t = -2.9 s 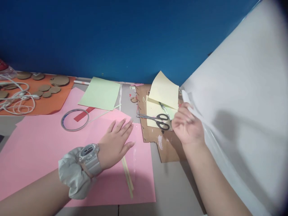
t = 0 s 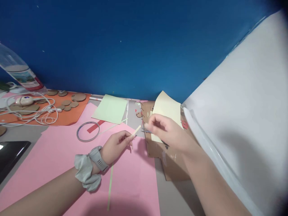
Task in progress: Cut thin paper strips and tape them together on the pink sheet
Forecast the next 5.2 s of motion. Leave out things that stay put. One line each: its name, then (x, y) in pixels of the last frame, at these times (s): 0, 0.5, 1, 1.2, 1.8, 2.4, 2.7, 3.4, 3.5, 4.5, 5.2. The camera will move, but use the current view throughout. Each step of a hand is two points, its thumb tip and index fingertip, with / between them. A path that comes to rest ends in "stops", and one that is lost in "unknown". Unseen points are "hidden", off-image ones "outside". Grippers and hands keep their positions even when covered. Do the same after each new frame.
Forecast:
thin yellow paper strip: (132, 137) (133, 137) (133, 137) (134, 135) (136, 137) (133, 146) (160, 172) (148, 177) (147, 174) (134, 164) (139, 156)
left hand: (135, 135)/(133, 141) (134, 135)/(133, 142) (135, 136)/(135, 142) (134, 136)/(136, 140) (137, 139)/(140, 139) (138, 142)/(137, 147) (132, 134)/(137, 134) (142, 175)/(143, 144) (140, 179)/(144, 142) (141, 158)/(138, 164) (141, 157)/(136, 164)

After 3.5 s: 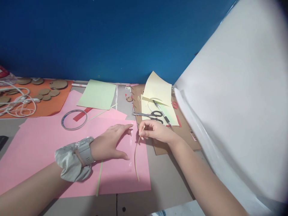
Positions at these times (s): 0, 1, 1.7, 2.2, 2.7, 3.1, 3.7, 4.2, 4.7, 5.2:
thin yellow paper strip: (136, 152) (124, 146) (128, 138) (125, 143) (140, 111) (139, 113) (140, 113) (129, 118) (118, 143) (116, 145)
thin green paper strip: (101, 168) (101, 168) (101, 168) (101, 168) (98, 169) (96, 169) hidden hidden (105, 135) (105, 135)
small pink paper sheet with taped edge: (116, 147) (116, 147) (116, 147) (116, 147) (116, 148) (113, 142) stops
left hand: (131, 158)/(134, 126) (130, 140)/(128, 146) (130, 139)/(126, 146) (128, 140)/(124, 145) (127, 147)/(119, 130) (126, 151)/(126, 128) (123, 148)/(119, 125) (119, 138)/(123, 122) (112, 145)/(109, 150) (113, 149)/(111, 151)
right hand: (139, 135)/(141, 134) (135, 124)/(139, 127) (140, 119)/(139, 123) (132, 135)/(131, 137) (150, 116)/(148, 120) (150, 115)/(149, 119) (148, 114)/(147, 119) (142, 121)/(142, 125) (129, 139)/(130, 141) (123, 142)/(125, 145)

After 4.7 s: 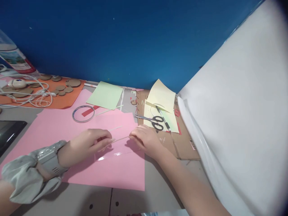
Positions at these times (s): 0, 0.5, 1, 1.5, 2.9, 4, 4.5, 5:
thin yellow paper strip: (119, 139) (117, 141) (117, 136) (119, 138) (116, 144) (116, 145) (125, 154) (106, 180)
thin green paper strip: (112, 130) (112, 130) (112, 130) (112, 130) (112, 130) (112, 130) (113, 125) (107, 126)
left hand: (113, 140)/(111, 144) (114, 144)/(112, 146) (113, 140)/(109, 146) (112, 140)/(110, 147) (103, 145)/(91, 148) (102, 138)/(112, 130) (107, 133)/(115, 125) (98, 134)/(106, 126)
right hand: (129, 137)/(130, 139) (123, 139)/(125, 142) unknown

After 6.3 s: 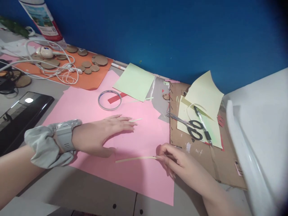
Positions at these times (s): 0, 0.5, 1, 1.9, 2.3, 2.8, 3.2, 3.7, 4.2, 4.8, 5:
thin yellow paper strip: (137, 158) (137, 157) (138, 155) (135, 154) (136, 157) (137, 151) (137, 151) (137, 151) (137, 151) (156, 135) (154, 160)
left hand: (113, 148)/(134, 131) (117, 149)/(134, 131) (116, 151)/(128, 142) (118, 167)/(128, 142) (119, 154)/(127, 142) (118, 149)/(127, 143) (119, 150)/(120, 150) (118, 154)/(121, 148) (120, 152)/(121, 149) (126, 137)/(133, 128) (127, 150)/(141, 121)
right hand: (159, 152)/(165, 163) (159, 152)/(164, 163) (158, 152)/(163, 161) (159, 155)/(159, 157) (158, 154)/(158, 155) (158, 149)/(158, 150) (158, 149)/(158, 150) (158, 149)/(158, 150) (158, 150)/(159, 151) (179, 145)/(180, 149) (171, 163)/(170, 167)

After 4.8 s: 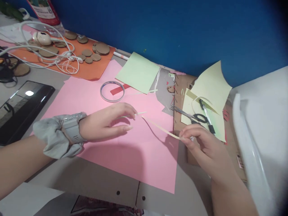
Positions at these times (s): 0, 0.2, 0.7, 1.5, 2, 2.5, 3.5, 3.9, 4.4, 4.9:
thin yellow paper strip: (160, 128) (159, 151) (146, 133) (148, 134) (146, 138) (146, 140) (129, 135) (130, 133) (122, 147) (122, 148)
left hand: (130, 129)/(138, 120) (132, 141)/(146, 113) (132, 134)/(131, 137) (130, 140)/(138, 133) (125, 137)/(121, 143) (128, 143)/(121, 146) (130, 136)/(125, 141) (128, 134)/(126, 138) (118, 137)/(124, 133) (117, 138)/(125, 133)
right hand: (184, 137)/(185, 141) (176, 154)/(175, 158) (165, 131)/(166, 135) (169, 126)/(162, 123) (166, 134)/(166, 137) (167, 134)/(170, 138) (131, 134)/(134, 139) (127, 134)/(133, 138) (128, 141)/(134, 149) (128, 144)/(133, 152)

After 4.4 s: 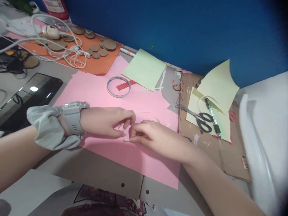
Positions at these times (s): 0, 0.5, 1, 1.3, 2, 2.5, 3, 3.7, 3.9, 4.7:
left hand: (124, 131)/(130, 127) (123, 132)/(131, 127) (124, 133)/(130, 128) (124, 133)/(134, 126) (125, 134)/(135, 126) (126, 135)/(135, 127) (125, 134)/(134, 126) (120, 136)/(135, 126) stops

